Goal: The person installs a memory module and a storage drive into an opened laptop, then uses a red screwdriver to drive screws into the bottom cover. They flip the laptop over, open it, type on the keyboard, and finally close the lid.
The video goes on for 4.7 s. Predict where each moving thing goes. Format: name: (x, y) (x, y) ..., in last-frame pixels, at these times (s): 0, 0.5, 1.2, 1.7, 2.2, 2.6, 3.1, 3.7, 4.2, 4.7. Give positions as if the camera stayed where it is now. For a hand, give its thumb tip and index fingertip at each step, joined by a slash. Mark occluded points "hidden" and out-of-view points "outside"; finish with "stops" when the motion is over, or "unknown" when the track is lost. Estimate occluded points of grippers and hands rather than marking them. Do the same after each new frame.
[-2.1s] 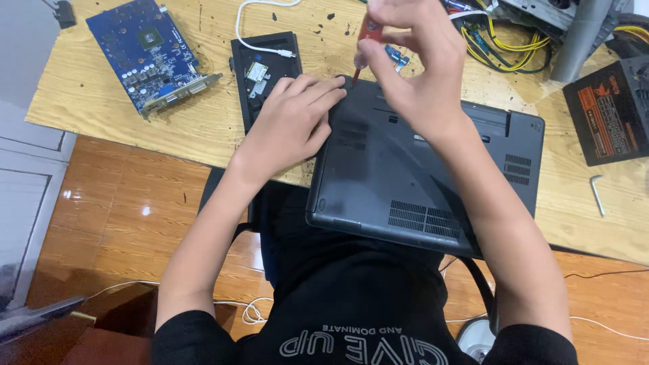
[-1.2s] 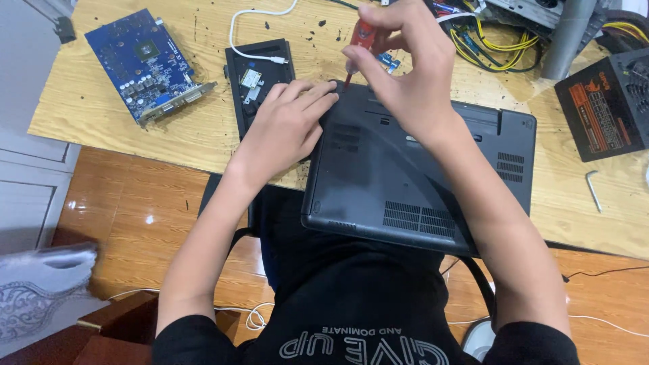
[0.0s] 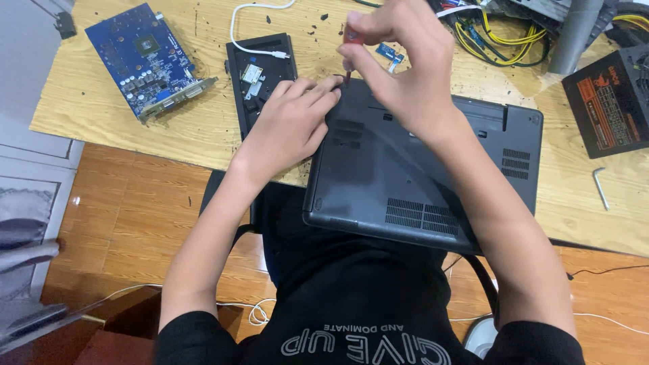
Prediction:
red screwdriver: (351, 44) (358, 40) (364, 37) (363, 42) (351, 41) (352, 38) (357, 40) (344, 46) (352, 50) (366, 44)
right hand: (352, 40)/(358, 16) (356, 40)/(370, 14) (370, 40)/(377, 10) (353, 44)/(364, 20) (355, 49)/(361, 22) (354, 47)/(360, 19) (362, 46)/(364, 17) (349, 53)/(361, 32) (354, 49)/(355, 28) (369, 50)/(374, 27)

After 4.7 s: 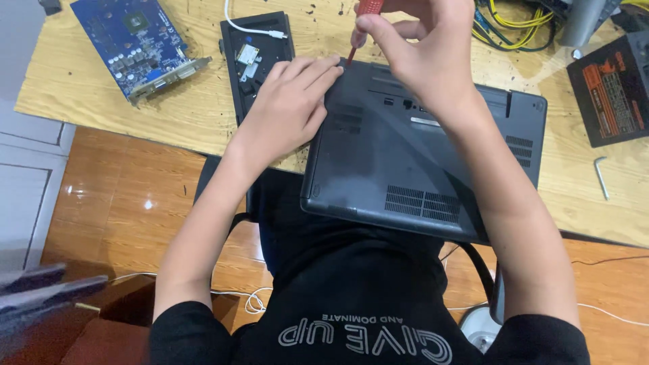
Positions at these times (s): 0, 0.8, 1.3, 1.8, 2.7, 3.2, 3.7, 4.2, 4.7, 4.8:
red screwdriver: (365, 15) (373, 2) (354, 6) (357, 8) outside (343, 101) (387, 127) (333, 102) (282, 79) (290, 83)
black Dell laptop: (423, 150) (423, 150) (423, 150) (423, 150) (423, 150) (434, 148) (437, 145) (425, 151) (433, 153) (439, 152)
left hand: (320, 102)/(337, 68) (344, 64)/(342, 20) (359, 29)/outside (360, 29)/outside (299, 11)/outside (345, 101)/(352, 83) (382, 139)/(378, 115) (327, 116)/(317, 86) (294, 115)/(280, 78) (310, 130)/(305, 94)
right hand: (369, 22)/outside (366, 8)/outside (355, 13)/outside unknown

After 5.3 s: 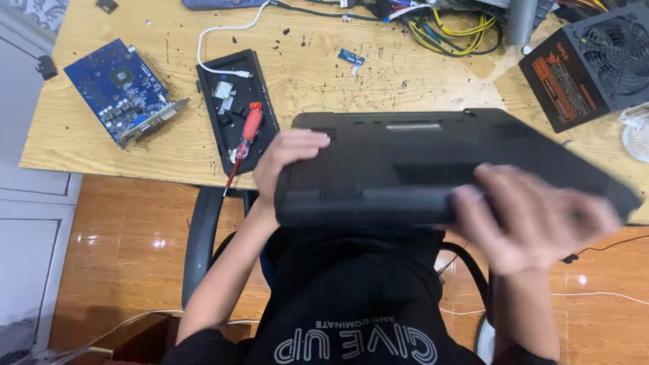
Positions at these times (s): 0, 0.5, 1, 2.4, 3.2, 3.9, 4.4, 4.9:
black Dell laptop: (431, 170) (409, 75) (422, 121) (420, 150) (396, 139) (414, 126) (416, 126) (420, 127)
left hand: (321, 162)/(311, 146) (309, 48)/(293, 45) (324, 91)/(298, 109) (368, 139)/(326, 110) (331, 211)/(305, 172) (478, 290)/(472, 237) (478, 231)/(473, 187) (376, 229)/(391, 210)
right hand: (468, 192)/(467, 182) (495, 76)/(519, 59) (497, 106)/(515, 108) (459, 189)/(522, 155) (407, 138)/(461, 91) (367, 90)/(389, 46) (358, 107)/(362, 61) (401, 206)/(402, 154)

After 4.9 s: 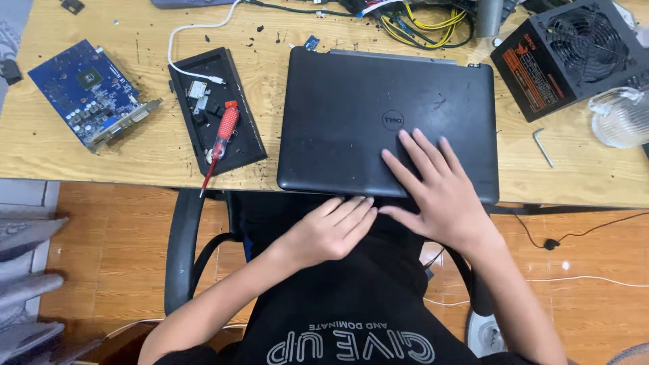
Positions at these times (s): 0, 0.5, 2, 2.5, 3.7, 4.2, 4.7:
black Dell laptop: (389, 124) (389, 124) (389, 124) (392, 126) (395, 120) (386, 124) (386, 97)
left hand: (358, 226)/(373, 206) (355, 224)/(368, 206) (366, 219)/(376, 204) (368, 218)/(383, 205) (374, 202)/(382, 179) (368, 182)/(391, 161) (372, 182)/(390, 160)
right hand: (383, 203)/(382, 150) (392, 197)/(396, 166) (405, 195)/(382, 186) (402, 197)/(372, 201) (407, 190)/(390, 185) (448, 80)/(456, 101) (412, 49)/(428, 7)

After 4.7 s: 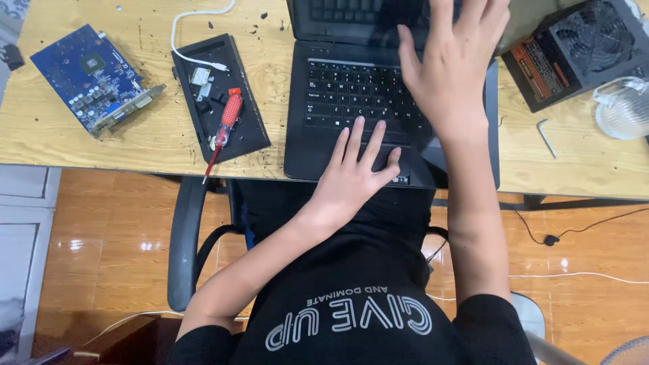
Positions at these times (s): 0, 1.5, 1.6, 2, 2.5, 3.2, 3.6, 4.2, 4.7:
left hand: (375, 173)/(394, 152) (376, 171)/(392, 152) (376, 172)/(393, 153) (380, 171)/(370, 131) (369, 131)/(356, 99) (363, 126)/(356, 83) (366, 128)/(363, 87) (355, 125)/(351, 85) (351, 117)/(340, 91)

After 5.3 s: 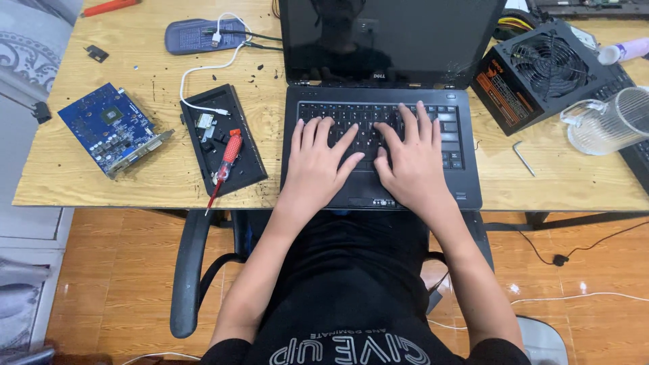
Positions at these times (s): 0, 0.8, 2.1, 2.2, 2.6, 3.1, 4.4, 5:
left hand: (360, 156)/(353, 124) (343, 150)/(336, 119) (353, 150)/(335, 117) (355, 151)/(337, 124) (360, 151)/(348, 123) (363, 151)/(359, 119) (356, 152)/(350, 119) (365, 163)/(361, 133)
right hand: (379, 152)/(377, 123) (374, 156)/(388, 119) (365, 155)/(384, 117) (364, 156)/(384, 123) (366, 156)/(383, 122) (366, 155)/(385, 116) (392, 150)/(401, 117) (378, 152)/(377, 136)

